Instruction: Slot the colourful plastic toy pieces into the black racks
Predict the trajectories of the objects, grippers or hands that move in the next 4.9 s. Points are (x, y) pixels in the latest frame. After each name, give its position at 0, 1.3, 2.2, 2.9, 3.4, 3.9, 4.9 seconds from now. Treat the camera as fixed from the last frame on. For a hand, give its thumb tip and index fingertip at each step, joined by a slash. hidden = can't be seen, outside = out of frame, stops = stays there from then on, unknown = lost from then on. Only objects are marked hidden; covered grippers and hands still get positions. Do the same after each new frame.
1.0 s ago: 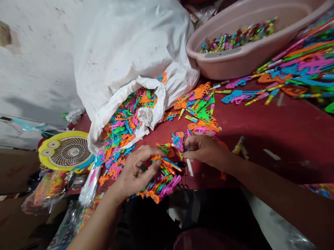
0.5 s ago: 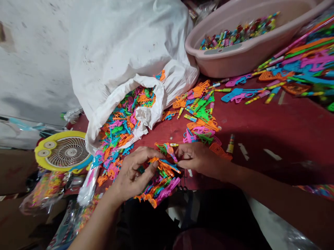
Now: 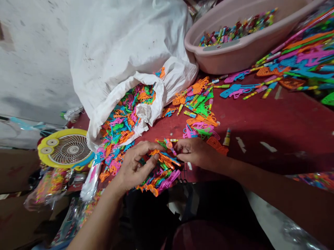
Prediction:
black rack filled with colourful toys: (161, 172) (161, 171) (161, 171) (160, 176) (155, 185) (154, 171) (156, 165)
left hand: (158, 156)/(163, 152) (159, 155)/(157, 141) (157, 154)/(156, 144) (167, 161)/(176, 156) (167, 166)/(172, 167) (157, 185)/(156, 154) (149, 164)/(156, 149)
right hand: (179, 156)/(177, 156) (177, 156)/(178, 155) (179, 159)/(177, 160) (176, 161)/(177, 164) unknown

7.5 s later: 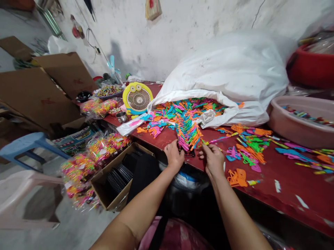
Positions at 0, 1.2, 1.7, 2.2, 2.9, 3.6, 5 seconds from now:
black rack filled with colourful toys: (188, 133) (194, 134) (195, 134) (193, 133) (192, 128) (189, 128) (187, 128)
pink and blue toy gun piece: (216, 141) (208, 157) (196, 155) (195, 152) hidden hidden (179, 144)
left hand: (182, 150)/(178, 140) (182, 149)/(182, 145) (177, 149)/(184, 141) (174, 146)/(179, 138) (190, 146)/(187, 148) (186, 142)/(182, 143) (185, 146)/(182, 147)
right hand: (203, 144)/(205, 147) (198, 157)/(199, 153) (193, 156)/(192, 154) (193, 155)/(196, 156) (190, 153)/(191, 153) (195, 137)/(186, 129) (181, 137)/(179, 134)

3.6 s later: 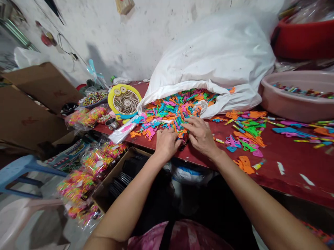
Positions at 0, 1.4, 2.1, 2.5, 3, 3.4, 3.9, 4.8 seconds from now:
black rack filled with colourful toys: (183, 125) (181, 125) (179, 126) (183, 129) (184, 127) (197, 132) (196, 132) (211, 134)
pink and blue toy gun piece: hidden (175, 142) (175, 142) (179, 145) (181, 145) (204, 147) (203, 147) hidden
left hand: (181, 140)/(178, 141) (183, 144)/(180, 145) (180, 151)/(180, 148) (184, 149)/(181, 153) (183, 156)/(183, 154) (200, 162)/(202, 155) (199, 164)/(201, 157) (223, 173)/(233, 164)
right hand: (190, 133)/(179, 126) (175, 136)/(173, 133) (176, 138)/(174, 135) (194, 146)/(195, 138) (183, 148)/(186, 150) (204, 149)/(204, 150) (203, 151)/(201, 149) (259, 174)/(251, 168)

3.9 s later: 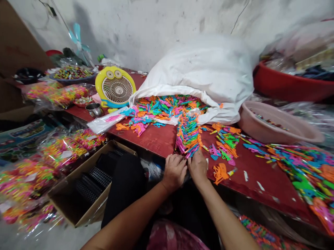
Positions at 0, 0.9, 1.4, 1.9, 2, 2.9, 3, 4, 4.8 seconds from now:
black rack filled with colourful toys: (188, 135) (203, 140) (206, 139) (207, 140) (206, 141) (192, 146) (193, 145) (192, 143) (180, 137)
bunch of orange toy guns: (221, 173) (224, 175) (224, 187) (240, 166) (234, 166) (227, 164) (226, 163) hidden (202, 155)
left hand: (185, 166)/(188, 159) (207, 177)/(216, 169) (204, 146)/(208, 135) (208, 149)/(200, 135) (211, 151)/(200, 138) (229, 157)/(206, 148) (227, 158)/(206, 149) (228, 159)/(226, 156) (198, 157)/(203, 152)
right hand: (191, 154)/(189, 152) (232, 179)/(227, 174) (232, 191)/(223, 176) (229, 171)/(226, 173) (225, 170)/(224, 174) (219, 167)/(219, 174) (218, 166)/(218, 171) (214, 168)/(211, 167) (225, 141)/(222, 141)

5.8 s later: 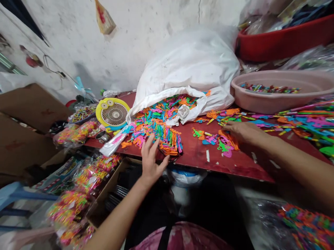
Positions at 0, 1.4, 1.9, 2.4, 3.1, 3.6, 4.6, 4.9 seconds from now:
black rack filled with colourful toys: (162, 138) hidden (177, 130) (179, 133) (178, 134) (172, 136) (173, 135) (174, 134)
orange toy gun piece: (230, 138) (215, 140) (194, 159) (189, 161) (184, 163) (181, 158) (165, 155) (166, 155)
right hand: (229, 130)/(223, 131) (209, 144)/(208, 142) (189, 159)/(186, 154) unknown

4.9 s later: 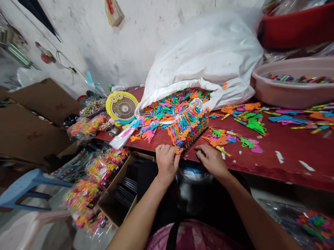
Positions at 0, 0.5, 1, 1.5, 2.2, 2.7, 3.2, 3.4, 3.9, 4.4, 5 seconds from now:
black rack filled with colourful toys: (188, 128) (189, 128) (188, 124) (186, 122) (178, 118) (180, 117) (181, 118) (181, 117) (183, 117) (185, 124) (200, 129)
orange toy gun piece: (178, 150) (179, 144) (177, 140) (175, 135) (168, 136) (172, 135) (174, 134) (175, 134) (174, 134) (176, 137) (204, 148)
left hand: (182, 150)/(181, 150) (182, 146)/(179, 150) (182, 143)/(178, 145) (176, 136)/(174, 137) (172, 136)/(167, 135) (179, 140)/(177, 139) (178, 137)/(178, 141) (178, 138)/(178, 140) (177, 139)/(178, 139) (177, 145)/(178, 144) (200, 158)/(204, 155)
right hand: (198, 152)/(194, 151) (196, 152)/(192, 151) (184, 147)/(182, 146) (182, 145)/(179, 142) (170, 132)/(167, 130) (171, 128)/(169, 127) (170, 129)/(167, 126) (177, 128)/(168, 120) (179, 133)/(165, 123) (215, 138)/(212, 132) (242, 153)/(235, 148)

